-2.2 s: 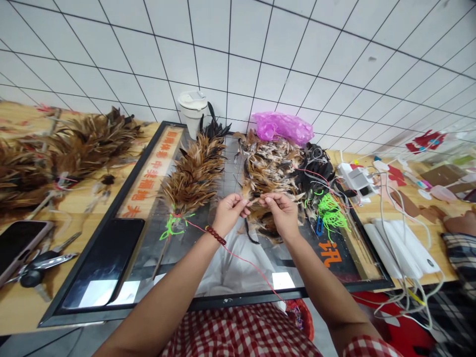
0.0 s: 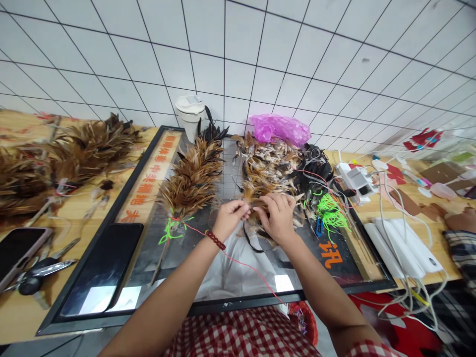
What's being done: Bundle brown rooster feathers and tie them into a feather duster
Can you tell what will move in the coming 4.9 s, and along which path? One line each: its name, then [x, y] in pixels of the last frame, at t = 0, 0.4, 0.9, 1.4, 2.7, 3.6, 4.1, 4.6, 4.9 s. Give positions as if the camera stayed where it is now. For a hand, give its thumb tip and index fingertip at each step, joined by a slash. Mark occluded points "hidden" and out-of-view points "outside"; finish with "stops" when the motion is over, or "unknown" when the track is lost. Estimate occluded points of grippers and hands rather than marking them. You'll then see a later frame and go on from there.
small bunch of brown feathers: [248, 199] [248, 197] [237, 192] [243, 195] [233, 194] [240, 197] [241, 199] [243, 196] [239, 195]
left hand: [250, 207]/[250, 210] [251, 208]/[249, 208] [245, 201]/[242, 205] [248, 205]/[246, 207] [242, 200]/[242, 201] [250, 204]/[248, 207] [252, 206]/[250, 212] [251, 207]/[249, 212] [247, 205]/[246, 206]
right hand: [259, 208]/[259, 200] [252, 213]/[255, 199] [257, 244]/[259, 250] [250, 201]/[253, 202] [280, 179]/[283, 178] [257, 203]/[253, 206] [246, 205]/[249, 206] [250, 202]/[254, 209] [245, 209]/[247, 192]

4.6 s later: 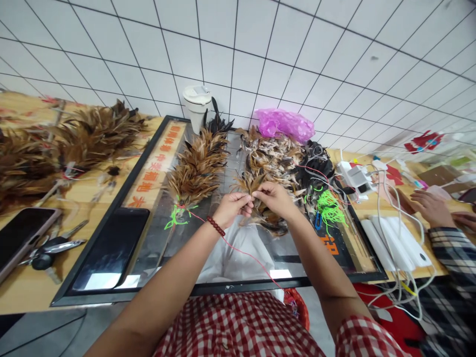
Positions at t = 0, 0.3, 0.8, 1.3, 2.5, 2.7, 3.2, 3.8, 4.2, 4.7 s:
small bunch of brown feathers: [248, 186] [244, 186] [238, 180] [240, 181] [244, 186] [245, 186] [247, 188] [252, 187] [244, 190] [246, 199]
left hand: [255, 197]/[253, 203] [251, 195]/[250, 197] [246, 190]/[246, 191] [248, 190]/[248, 192] [251, 195]/[252, 199] [254, 196]/[253, 201] [254, 196]/[253, 202] [260, 204]/[260, 208] [252, 195]/[250, 198] [257, 204]/[254, 207]
right hand: [254, 193]/[257, 199] [250, 199]/[252, 183] [264, 191]/[257, 189] [264, 193]/[256, 195] [256, 193]/[248, 198] [253, 195]/[251, 198] [261, 193]/[260, 193] [249, 197]/[256, 204] [250, 202]/[246, 177] [253, 205]/[243, 199]

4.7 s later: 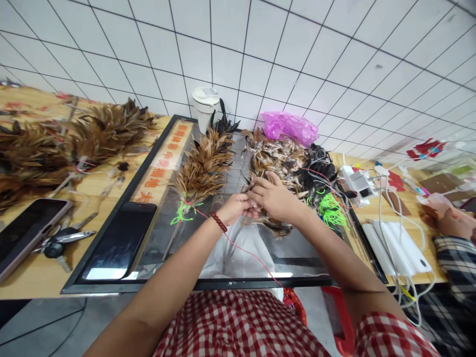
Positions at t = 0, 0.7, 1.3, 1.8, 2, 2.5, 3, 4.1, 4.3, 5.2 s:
small bunch of brown feathers: [251, 197] [244, 190] [248, 195] [242, 196] [242, 198] [246, 196] [246, 198] [251, 202] [255, 205] [249, 206]
left hand: [261, 203]/[257, 206] [246, 185]/[249, 184] [255, 193]/[255, 197] [241, 182]/[241, 187] [243, 184]/[242, 188] [246, 185]/[245, 188] [248, 186]/[245, 187] [253, 190]/[251, 194] [259, 196]/[255, 201] [255, 193]/[252, 198]
right hand: [257, 204]/[247, 198] [247, 188]/[248, 187] [256, 194]/[244, 184] [263, 196]/[256, 196] [260, 195]/[255, 197] [254, 187]/[253, 189] [248, 190]/[251, 186] [255, 191]/[251, 187] [255, 195]/[251, 192] [269, 200]/[267, 201]

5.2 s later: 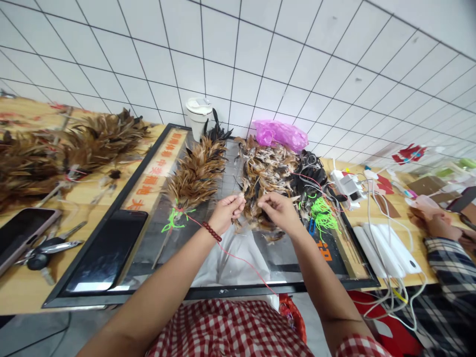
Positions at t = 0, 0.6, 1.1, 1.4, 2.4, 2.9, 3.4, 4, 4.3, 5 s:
left hand: [245, 199]/[244, 204] [246, 199]/[245, 205] [245, 199]/[245, 200] [244, 199]/[243, 202] [251, 205]/[250, 211] [247, 201]/[246, 205] [250, 204]/[250, 202] [238, 195]/[239, 198] [244, 199]/[243, 204] [253, 206]/[252, 208]
right hand: [260, 205]/[258, 207] [253, 206]/[246, 205] [243, 222]/[236, 220] [251, 208]/[248, 199] [256, 205]/[252, 205] [259, 213]/[250, 215] [250, 207]/[255, 199] [263, 224]/[259, 219] [260, 217]/[258, 220] [254, 206]/[253, 209]

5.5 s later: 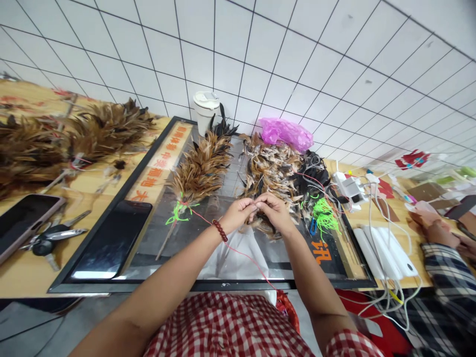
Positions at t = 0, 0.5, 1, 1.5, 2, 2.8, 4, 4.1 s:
left hand: [260, 205]/[256, 213] [253, 199]/[251, 207] [247, 194]/[246, 201] [247, 193]/[246, 199] [251, 197]/[252, 204] [250, 195]/[252, 197] [255, 199]/[251, 208] [256, 199]/[252, 208]
right hand: [258, 203]/[254, 204] [267, 183]/[259, 182] [266, 179]/[263, 181] [266, 191]/[265, 194] [257, 201]/[253, 202] [247, 203]/[249, 211] [319, 193]/[316, 192] [323, 190]/[321, 188]

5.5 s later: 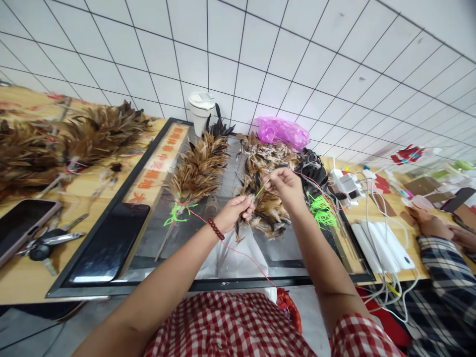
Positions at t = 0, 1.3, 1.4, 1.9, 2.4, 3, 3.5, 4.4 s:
short green string: [260, 190] [251, 200] [249, 201] [250, 194] [244, 193] [250, 197] [249, 197] [248, 202]
left hand: [253, 201]/[251, 208] [252, 198]/[249, 207] [249, 196]/[247, 205] [248, 196]/[248, 206] [244, 193]/[242, 200] [250, 196]/[249, 203] [249, 196]/[248, 203] [248, 195]/[246, 199]
right hand: [271, 174]/[272, 177] [252, 201]/[253, 202] [254, 204]/[253, 208] [252, 194]/[249, 191] [249, 197]/[248, 196] [252, 196]/[251, 200] [252, 200]/[250, 201] [258, 203]/[250, 199]

